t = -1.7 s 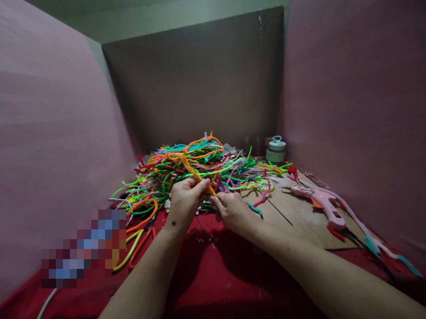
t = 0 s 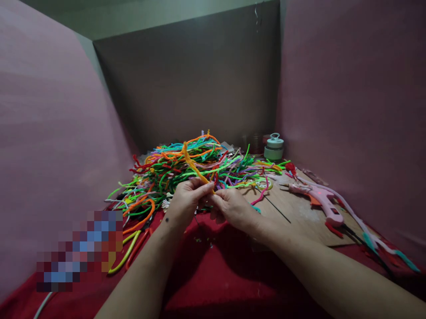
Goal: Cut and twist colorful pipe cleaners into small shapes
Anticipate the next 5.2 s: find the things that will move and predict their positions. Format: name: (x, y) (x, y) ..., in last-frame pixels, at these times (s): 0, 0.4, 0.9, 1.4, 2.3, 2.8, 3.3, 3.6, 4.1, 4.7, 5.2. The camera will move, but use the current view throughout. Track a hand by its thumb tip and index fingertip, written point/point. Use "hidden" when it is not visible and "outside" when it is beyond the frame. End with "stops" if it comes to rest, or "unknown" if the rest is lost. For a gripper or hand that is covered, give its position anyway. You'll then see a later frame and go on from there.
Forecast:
yellow-orange pipe cleaner: (199, 173) (199, 173) (199, 176) (202, 174) (206, 182) (208, 180) (203, 181) (201, 182) (204, 185) (206, 200) (213, 185)
left hand: (214, 185)/(212, 192) (215, 182)/(211, 187) (214, 182)/(209, 190) (217, 185)/(214, 188) (215, 182)/(212, 185) (216, 184)/(212, 184) (194, 172)/(195, 157) (212, 191)/(219, 183) (214, 198)/(214, 199) (215, 195)/(211, 200) (217, 195)/(212, 200)
right hand: (207, 195)/(211, 213) (210, 194)/(215, 211) (210, 196)/(211, 205) (209, 193)/(211, 202) (214, 197)/(215, 196) (216, 190)/(217, 191) (215, 193)/(218, 194) (216, 192)/(220, 194) (213, 199)/(217, 201) (218, 195)/(214, 198) (217, 199)/(218, 202)

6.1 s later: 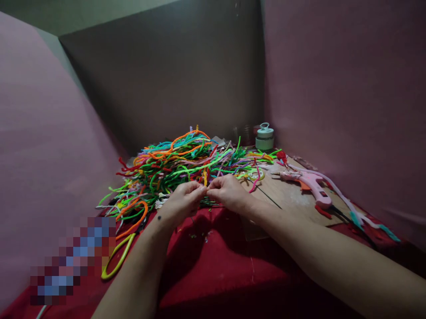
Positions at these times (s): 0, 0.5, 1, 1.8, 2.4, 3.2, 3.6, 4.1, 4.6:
yellow-orange pipe cleaner: (206, 182) (201, 182) (187, 209) (198, 171) (204, 175) (202, 187) (203, 189) (205, 193) (202, 188)
left hand: (211, 187)/(203, 197) (196, 183)/(195, 183) (199, 193)/(200, 189) (205, 184)/(198, 190) (202, 184)/(203, 187) (202, 187)/(199, 193) (203, 187)/(200, 192) (202, 183)/(201, 187) (201, 181)/(198, 186)
right hand: (207, 192)/(211, 198) (205, 184)/(203, 189) (204, 194)/(205, 196) (206, 186)/(205, 191) (206, 188)/(208, 192) (202, 186)/(204, 192) (205, 192)/(206, 201) (204, 193)/(204, 199) (203, 200)/(204, 203)

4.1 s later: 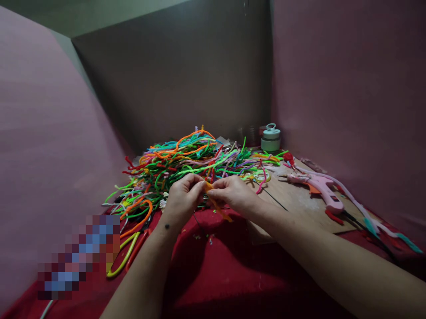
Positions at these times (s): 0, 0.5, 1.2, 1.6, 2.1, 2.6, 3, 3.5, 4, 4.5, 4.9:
yellow-orange pipe cleaner: (210, 193) (208, 188) (207, 187) (208, 188) (208, 187) (209, 187) (212, 187) (204, 197) (211, 199) (212, 191) (226, 175)
left hand: (207, 183)/(206, 187) (207, 181)/(203, 186) (207, 179)/(207, 186) (208, 181)/(210, 185) (209, 180)/(209, 185) (209, 179)/(209, 186) (210, 178)/(211, 186) (207, 183)/(206, 191) (210, 184)/(211, 188) (207, 178)/(209, 177) (218, 192)/(226, 183)
right hand: (209, 194)/(209, 199) (208, 200)/(210, 203) (207, 196)/(211, 204) (210, 196)/(207, 202) (210, 193)/(211, 204) (209, 192)/(212, 203) (214, 193)/(214, 202) (208, 194)/(210, 204) (208, 195)/(211, 205) (206, 193)/(209, 197) (222, 172)/(219, 174)

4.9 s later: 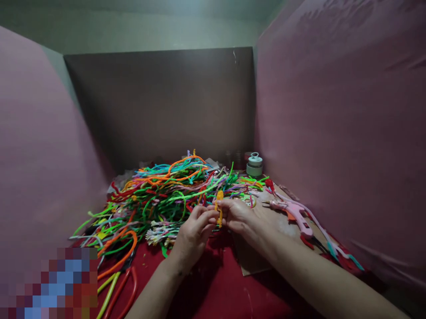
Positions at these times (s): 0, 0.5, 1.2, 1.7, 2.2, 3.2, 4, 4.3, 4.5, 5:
yellow-orange pipe cleaner: (220, 205) (220, 207) (219, 206) (224, 205) (227, 203) (215, 210) (209, 217) (209, 218) (209, 218) (214, 210)
left hand: (213, 224)/(220, 215) (213, 228)/(221, 228) (222, 223)/(220, 225) (220, 226)/(224, 226) (228, 235)/(227, 238) (212, 225)/(219, 224) (213, 223)/(211, 226) (213, 229)/(213, 230) (214, 230)/(213, 229) (210, 217)/(208, 210)
right hand: (214, 201)/(212, 203) (215, 208)/(218, 209) (215, 210)/(216, 211) (219, 205)/(222, 209) (224, 199)/(227, 203) (217, 220)/(216, 218) (213, 223)/(211, 218) (214, 229)/(209, 225) (214, 230)/(209, 225) (215, 210)/(215, 211)

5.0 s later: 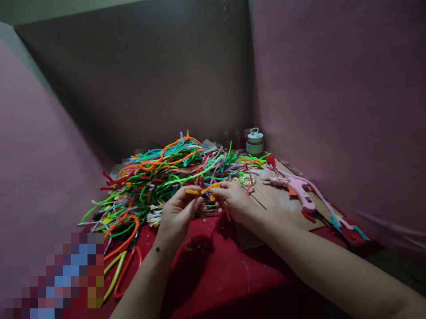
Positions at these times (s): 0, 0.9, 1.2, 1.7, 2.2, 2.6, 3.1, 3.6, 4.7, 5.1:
left hand: (203, 197)/(201, 191) (202, 206)/(203, 212) (205, 207)/(207, 212) (209, 208)/(212, 212) (209, 210)/(212, 211) (213, 204)/(204, 188) (214, 207)/(207, 199) (217, 207)/(215, 195) (209, 202)/(209, 195) (210, 204)/(207, 190)
right hand: (209, 191)/(210, 192) (208, 198)/(211, 201) (209, 198)/(211, 202) (211, 198)/(213, 204) (211, 197)/(212, 203) (210, 197)/(211, 199) (207, 202)/(207, 205) (211, 196)/(210, 197) (212, 194)/(211, 193) (212, 195)/(211, 193)

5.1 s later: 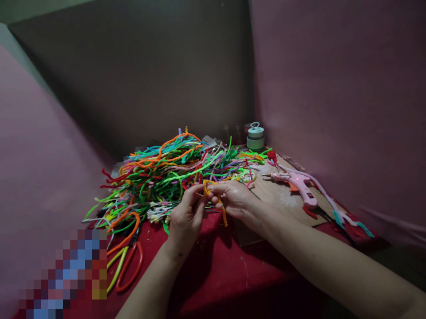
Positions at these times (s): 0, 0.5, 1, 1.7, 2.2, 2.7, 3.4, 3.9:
yellow-orange pipe cleaner: (209, 190) (211, 190) (209, 188) (205, 194) (205, 192) (206, 192) (207, 193) (199, 184)
left hand: (207, 201)/(204, 187) (209, 204)/(210, 190) (210, 203)/(210, 202) (209, 209)/(206, 208) (206, 195)/(205, 203) (205, 197)/(205, 205) (205, 198)/(206, 203) (195, 191)/(198, 194)
right hand: (209, 192)/(208, 190) (211, 190)/(211, 188) (208, 188)/(209, 188) (203, 191)/(206, 197) (203, 188)/(209, 195) (204, 182)/(208, 193) (205, 180)/(209, 190) (201, 197)/(205, 199)

